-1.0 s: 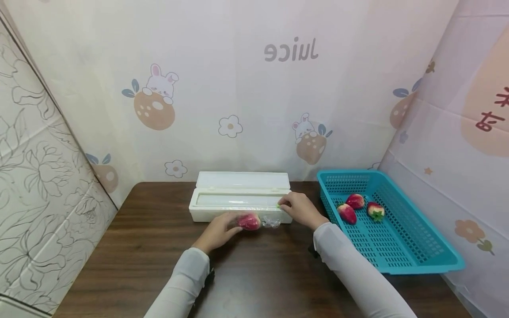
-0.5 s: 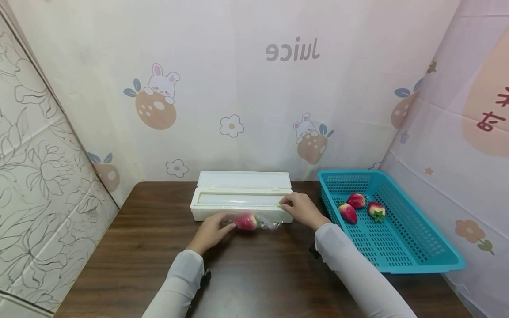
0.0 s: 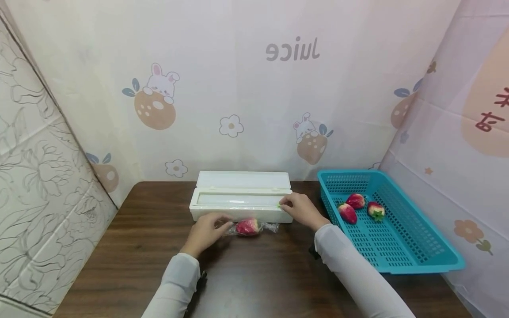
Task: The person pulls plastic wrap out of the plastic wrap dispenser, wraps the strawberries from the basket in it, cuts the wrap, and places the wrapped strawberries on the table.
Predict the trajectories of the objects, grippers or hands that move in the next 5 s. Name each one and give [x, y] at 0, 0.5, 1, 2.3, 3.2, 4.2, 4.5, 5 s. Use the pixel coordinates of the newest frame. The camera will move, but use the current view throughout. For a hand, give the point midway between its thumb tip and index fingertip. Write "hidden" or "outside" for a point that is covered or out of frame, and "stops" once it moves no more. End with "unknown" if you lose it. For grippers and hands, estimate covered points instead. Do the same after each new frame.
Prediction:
white plastic wrap dispenser: [241, 199] [241, 199] [242, 199] [257, 202] stops
clear plastic wrap sheet: [243, 228] [228, 229] [228, 229] [228, 229] [228, 229] [228, 229] [228, 229] [217, 220]
left hand: [236, 221] [196, 200] [198, 201] [212, 204] [215, 204] [213, 207] [213, 208] [208, 213]
right hand: [288, 207] [288, 207] [285, 207] [253, 211] [231, 207] [213, 206] [213, 206] [233, 204]

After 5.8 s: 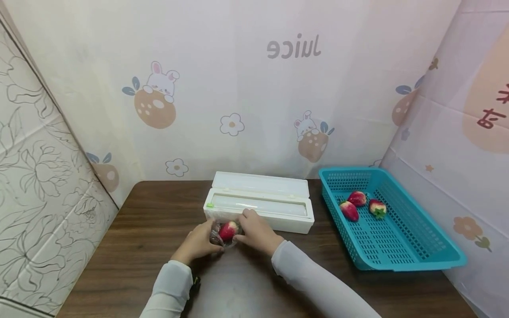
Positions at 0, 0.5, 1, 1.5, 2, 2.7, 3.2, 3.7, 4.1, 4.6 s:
red strawberry: [228, 231] [225, 234] [231, 237] [231, 236] [229, 236] [230, 233] [229, 232] [234, 230] [239, 228] [241, 232]
clear plastic wrap sheet: [224, 231] [223, 231] [228, 234] [228, 232] [227, 233] [226, 230] [226, 229] [230, 228] [234, 226] [236, 230]
left hand: [229, 237] [234, 242] [239, 245] [237, 237] [234, 235] [234, 229] [234, 231] [237, 228] stops
right hand: [243, 233] [239, 238] [241, 236] [244, 226] [247, 227] [232, 237] [233, 237] [236, 237] [238, 234] [232, 227]

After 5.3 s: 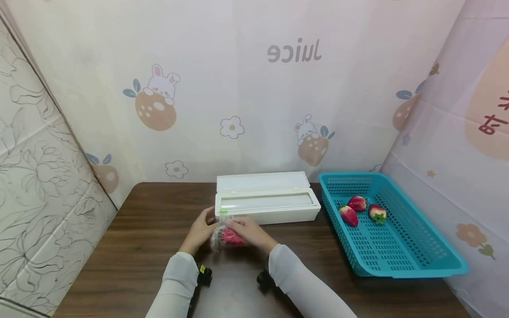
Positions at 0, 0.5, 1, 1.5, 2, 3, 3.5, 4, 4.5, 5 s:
red strawberry: [232, 237] [232, 239] [235, 243] [234, 239] [226, 239] [234, 268] [252, 238] [250, 235] [250, 226] [249, 235]
clear plastic wrap sheet: [226, 235] [224, 237] [225, 241] [226, 238] [220, 238] [223, 263] [246, 232] [248, 228] [246, 224] [245, 230]
left hand: [225, 215] [229, 206] [230, 206] [229, 205] [229, 205] [231, 203] [226, 216] [251, 228] stops
right hand: [234, 228] [232, 229] [235, 237] [227, 224] [226, 229] [231, 251] [251, 225] [254, 222] [260, 225] [261, 228]

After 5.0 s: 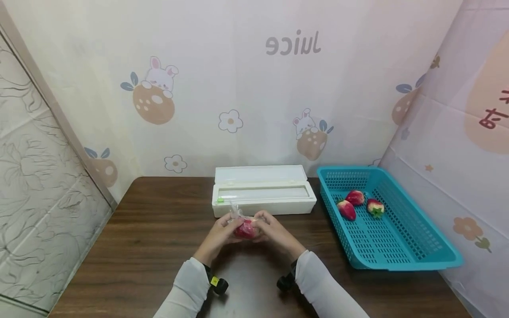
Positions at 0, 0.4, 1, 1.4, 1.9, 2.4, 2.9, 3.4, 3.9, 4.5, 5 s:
red strawberry: [247, 229] [251, 234] [255, 239] [256, 219] [252, 227] [251, 227] [252, 226] [250, 220] [249, 219] [248, 216] [250, 219]
clear plastic wrap sheet: [244, 224] [246, 230] [250, 231] [252, 215] [250, 221] [249, 221] [243, 221] [243, 218] [243, 216] [247, 215] [250, 217]
left hand: [251, 221] [256, 220] [248, 201] [246, 217] [259, 219] [253, 218] [259, 224] [260, 219] [258, 216] stops
right hand: [260, 222] [261, 224] [263, 229] [269, 212] [264, 219] stops

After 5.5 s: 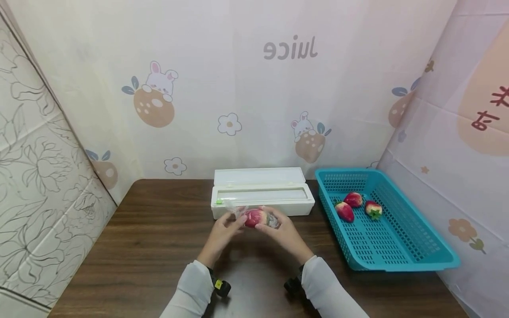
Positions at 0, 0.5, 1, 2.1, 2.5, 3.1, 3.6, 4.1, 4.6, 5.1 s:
red strawberry: [255, 218] [253, 224] [253, 225] [251, 230] [249, 224] [250, 224] [252, 221] stops
clear plastic wrap sheet: [254, 217] [255, 221] [256, 223] [256, 228] [252, 223] [251, 224] [253, 221] stops
left hand: [252, 214] [254, 216] [266, 227] [264, 232] [263, 228] [258, 228] [260, 223] stops

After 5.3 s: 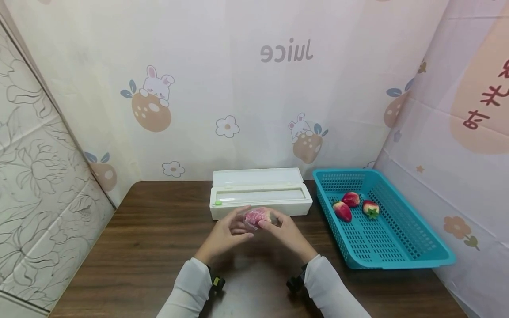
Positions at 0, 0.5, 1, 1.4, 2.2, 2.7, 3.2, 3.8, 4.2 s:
red strawberry: [257, 218] [256, 220] [255, 219] [254, 222] [234, 233] [200, 230] [189, 226] [189, 225] [194, 226]
clear plastic wrap sheet: [258, 218] [257, 220] [255, 219] [255, 222] [237, 233] [203, 230] [190, 226] [190, 225] [196, 226]
left hand: [259, 222] [259, 222] [257, 222] [258, 223] [245, 234] [210, 232] [194, 225] [194, 216] [212, 204]
right hand: [267, 217] [264, 220] [265, 218] [264, 223] [259, 230] [274, 229] [290, 222] [303, 210] [314, 200]

